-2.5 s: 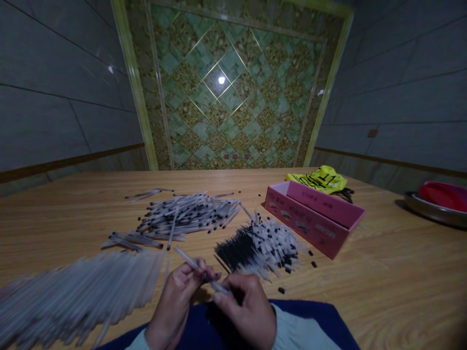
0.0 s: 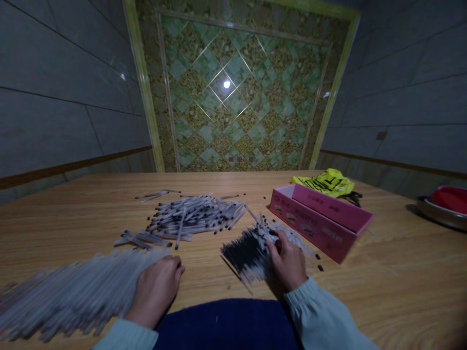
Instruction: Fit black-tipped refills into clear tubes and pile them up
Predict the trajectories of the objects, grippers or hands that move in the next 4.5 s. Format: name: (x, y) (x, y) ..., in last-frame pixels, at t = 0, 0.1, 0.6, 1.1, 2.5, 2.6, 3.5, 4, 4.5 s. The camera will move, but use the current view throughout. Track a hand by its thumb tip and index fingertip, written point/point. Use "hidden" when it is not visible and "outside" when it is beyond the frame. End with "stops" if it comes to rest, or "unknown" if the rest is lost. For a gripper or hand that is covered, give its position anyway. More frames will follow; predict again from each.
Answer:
left hand: (182, 266)/(179, 274) (181, 265)/(178, 274) (194, 268)/(195, 274) (194, 268)/(196, 274) (205, 256)/(209, 250) (205, 258)/(209, 251) (204, 261)/(204, 257) stops
right hand: (270, 241)/(271, 233) (266, 243)/(265, 237) (220, 238)/(217, 234) (211, 237)/(213, 235) (215, 279)/(220, 278) (217, 282)/(221, 281) (225, 275)/(224, 289) (224, 275)/(224, 293) (222, 282)/(225, 288)

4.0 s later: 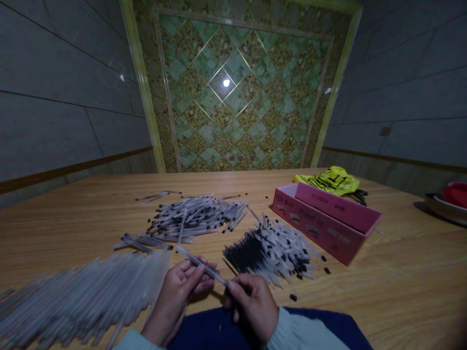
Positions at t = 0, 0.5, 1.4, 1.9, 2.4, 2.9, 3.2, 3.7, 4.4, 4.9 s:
clear plastic pen tube: (203, 266) (202, 266) (201, 266) (202, 266) (201, 266) (192, 259) (189, 258) (184, 259) (196, 263) (204, 271)
black ink refill: hidden hidden hidden hidden hidden (208, 270) (211, 269) (218, 298) (238, 273) hidden
left hand: (207, 266)/(207, 263) (205, 265)/(204, 261) (206, 265)/(205, 262) (205, 265)/(204, 262) (205, 265)/(203, 261) (199, 260)/(198, 258) (196, 258)/(195, 257) (187, 257)/(187, 255) (202, 261)/(199, 258) (206, 266)/(210, 262)
right hand: (227, 280)/(227, 298) (225, 287)/(228, 293) (227, 290)/(227, 291) (228, 289)/(226, 293) (227, 295)/(228, 288) (229, 289)/(230, 293) (237, 276)/(236, 281) (247, 316)/(248, 326) (252, 262)/(257, 265) (271, 237)/(270, 228)

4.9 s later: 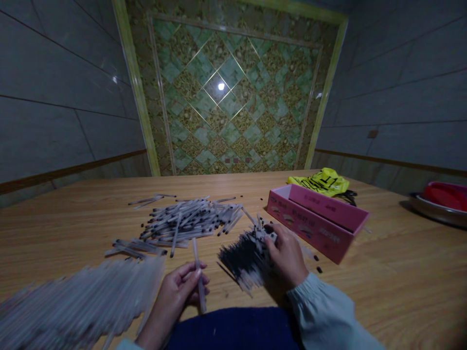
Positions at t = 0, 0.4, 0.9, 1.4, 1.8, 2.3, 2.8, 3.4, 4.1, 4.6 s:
clear plastic pen tube: (198, 275) (214, 278) (215, 286) (216, 286) (216, 295) (216, 284) (206, 280) (152, 253) hidden hidden
left hand: (201, 270)/(205, 266) (204, 288)/(217, 275) (209, 289)/(213, 291) (211, 287)/(209, 300) (205, 296)/(207, 303) (210, 284)/(209, 299) (202, 280)/(202, 294) (151, 259)/(150, 249) (157, 264)/(156, 267) (173, 269)/(177, 274)
right hand: (266, 238)/(264, 230) (234, 261)/(230, 288) (228, 276)/(233, 301) (235, 287)/(234, 289) (227, 281)/(229, 315) (226, 288)/(225, 287) (230, 280)/(231, 289) (275, 239)/(274, 234) (213, 258)/(208, 252) (174, 246)/(169, 244)

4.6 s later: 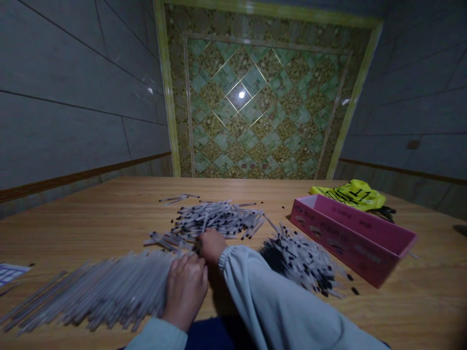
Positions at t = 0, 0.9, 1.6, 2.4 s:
clear pen tube with black end: hidden (226, 275) (215, 292) (212, 289)
left hand: (203, 265)/(205, 271) (229, 266)/(235, 261) (228, 296)/(234, 290) (220, 287)/(226, 292)
right hand: (202, 244)/(197, 241) (235, 314)/(226, 311) (244, 280)/(256, 311) (243, 288)/(245, 297)

